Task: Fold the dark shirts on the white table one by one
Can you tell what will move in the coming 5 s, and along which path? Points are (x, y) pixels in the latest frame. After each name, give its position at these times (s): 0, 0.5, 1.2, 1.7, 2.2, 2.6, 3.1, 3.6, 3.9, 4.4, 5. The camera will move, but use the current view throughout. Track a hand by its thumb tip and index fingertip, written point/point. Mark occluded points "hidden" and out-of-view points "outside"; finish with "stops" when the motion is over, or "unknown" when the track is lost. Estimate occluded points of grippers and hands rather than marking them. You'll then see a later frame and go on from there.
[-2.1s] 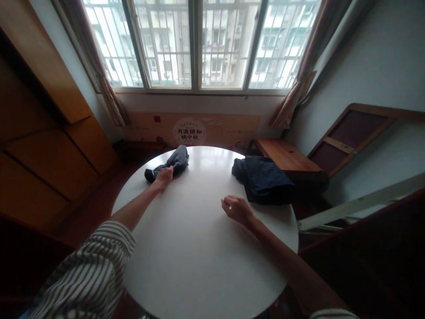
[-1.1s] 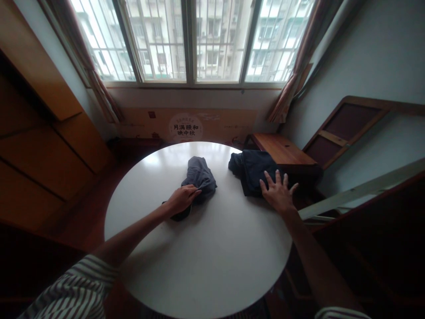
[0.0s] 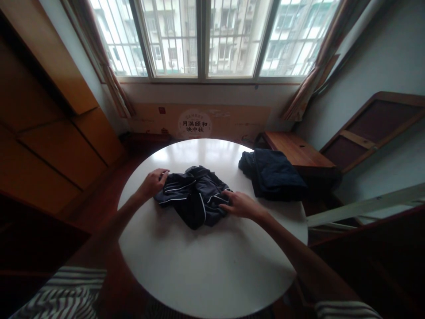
dark gray polo shirt with white trim: (195, 195) (203, 186) (195, 193) (198, 223) (200, 218) (192, 207) (196, 212) (194, 170) (191, 170) (191, 173) (193, 177)
left hand: (168, 175)/(170, 173) (160, 159)/(161, 167) (188, 226)/(186, 229) (210, 195)/(221, 197) (203, 180)/(204, 178) (180, 182)/(180, 181) (184, 186)/(183, 188) (177, 150)/(176, 146) (187, 194)/(189, 185) (187, 190)/(189, 187) (175, 171)/(179, 171)
right hand: (221, 205)/(221, 196) (256, 168)/(260, 169) (217, 210)/(213, 203) (208, 195)/(206, 191) (237, 222)/(225, 214) (227, 183)/(233, 171) (236, 202)/(233, 201) (220, 158)/(222, 151) (208, 191)/(207, 184) (218, 178)/(215, 175) (210, 189)/(206, 184)

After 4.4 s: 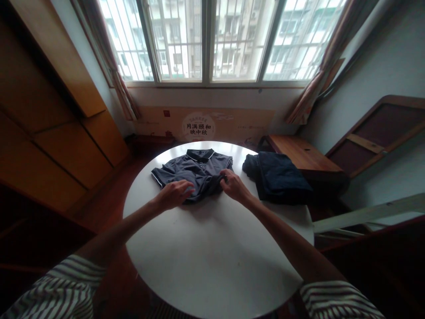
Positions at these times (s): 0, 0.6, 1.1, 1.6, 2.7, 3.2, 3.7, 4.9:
dark gray polo shirt with white trim: (196, 175) (198, 178) (198, 185) (197, 179) (204, 191) (204, 184) (201, 185) (201, 202)
left hand: (192, 191)/(193, 188) (180, 172)/(184, 172) (182, 197)/(185, 196) (195, 202)/(197, 203) (190, 179)/(189, 172) (202, 210)/(202, 203) (205, 224)/(210, 212) (199, 253)/(209, 238)
right hand: (222, 180)/(219, 176) (214, 191)/(210, 186) (235, 201)/(228, 200) (207, 215)/(207, 197) (225, 211)/(228, 216) (227, 225)/(223, 208) (230, 214)/(222, 208) (253, 211)/(241, 208)

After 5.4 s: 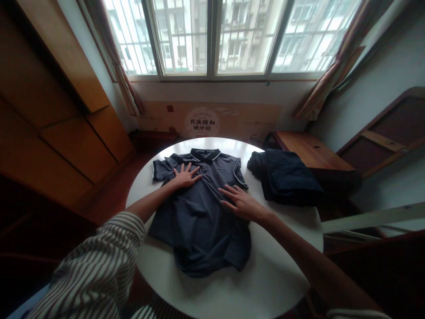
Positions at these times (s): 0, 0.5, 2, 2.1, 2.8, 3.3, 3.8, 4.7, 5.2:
dark gray polo shirt with white trim: (201, 211) (201, 184) (203, 192) (204, 193) (204, 190) (204, 203) (204, 200) (206, 198) (207, 197)
left hand: (202, 175)/(199, 167) (200, 161)/(198, 155) (184, 230)/(195, 224) (200, 244)/(210, 233) (168, 221)/(182, 219) (176, 223)/(175, 226) (196, 166)/(194, 159) unknown

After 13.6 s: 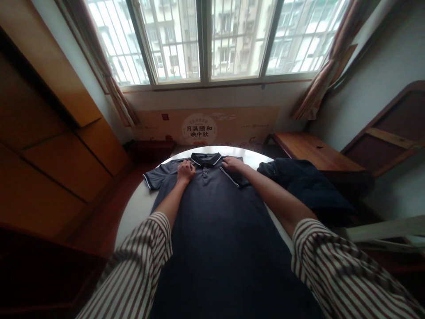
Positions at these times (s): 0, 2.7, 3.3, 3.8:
right hand: (222, 164)/(221, 161) outside outside outside

